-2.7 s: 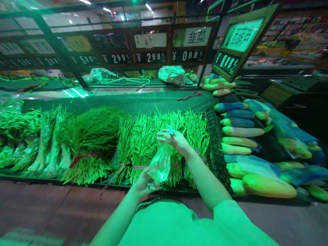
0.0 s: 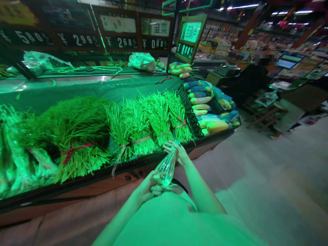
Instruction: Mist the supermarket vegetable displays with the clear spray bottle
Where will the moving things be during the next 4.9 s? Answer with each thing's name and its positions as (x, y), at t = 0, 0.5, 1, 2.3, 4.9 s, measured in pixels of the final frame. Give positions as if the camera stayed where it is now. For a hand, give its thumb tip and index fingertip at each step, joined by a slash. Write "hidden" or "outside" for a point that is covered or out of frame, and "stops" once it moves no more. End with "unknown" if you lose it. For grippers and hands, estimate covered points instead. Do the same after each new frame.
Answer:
clear spray bottle: (167, 167) (174, 147) (176, 134) (186, 114) (196, 164)
left hand: (158, 172)/(165, 177) (167, 154)/(172, 155) (171, 141)/(174, 142) (181, 122)/(186, 122) (187, 168)/(203, 170)
right hand: (175, 145)/(173, 142) (178, 126)/(176, 125) (179, 117)/(176, 116) (190, 98)/(186, 97) (195, 150)/(193, 144)

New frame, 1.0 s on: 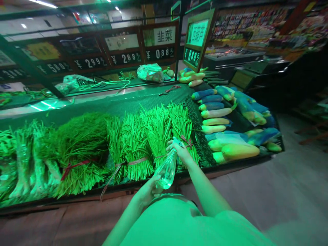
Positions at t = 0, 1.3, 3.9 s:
clear spray bottle: (168, 168) (183, 142) (188, 222)
left hand: (160, 178)/(164, 177) (176, 151)/(184, 151) (177, 222)/(198, 235)
right hand: (174, 144)/(171, 142) (188, 121)/(185, 119) (186, 202)/(188, 189)

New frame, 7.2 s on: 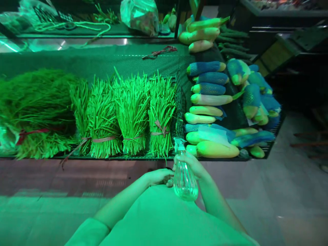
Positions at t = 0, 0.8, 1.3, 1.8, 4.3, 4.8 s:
clear spray bottle: (184, 174) (180, 220) (183, 218) (215, 218) (256, 196) (252, 173)
left hand: (175, 174)/(177, 181) (168, 206)/(172, 223) (172, 241)/(182, 224) (206, 240)/(210, 224) (247, 229)/(249, 217) (248, 203)/(250, 193)
right hand: (181, 158)/(180, 154) (184, 204)/(184, 199) (189, 203)/(192, 194) (223, 203)/(220, 192) (253, 176)/(246, 171) (256, 155)/(250, 148)

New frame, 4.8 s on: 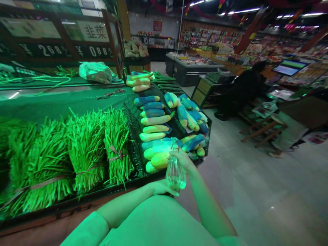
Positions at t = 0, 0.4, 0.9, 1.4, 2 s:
clear spray bottle: (175, 169) (166, 164) (151, 163) (148, 158) (160, 148)
right hand: (173, 154)/(173, 150) (162, 148)/(163, 146) (145, 148)/(145, 146) (145, 141)/(146, 139) (161, 133)/(163, 131)

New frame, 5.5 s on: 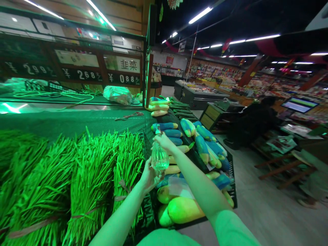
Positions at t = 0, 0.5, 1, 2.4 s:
clear spray bottle: (159, 152) (171, 154) (191, 166) outside
left hand: (153, 160)/(164, 163) (163, 160)/(173, 163) (179, 170)/(190, 173) outside

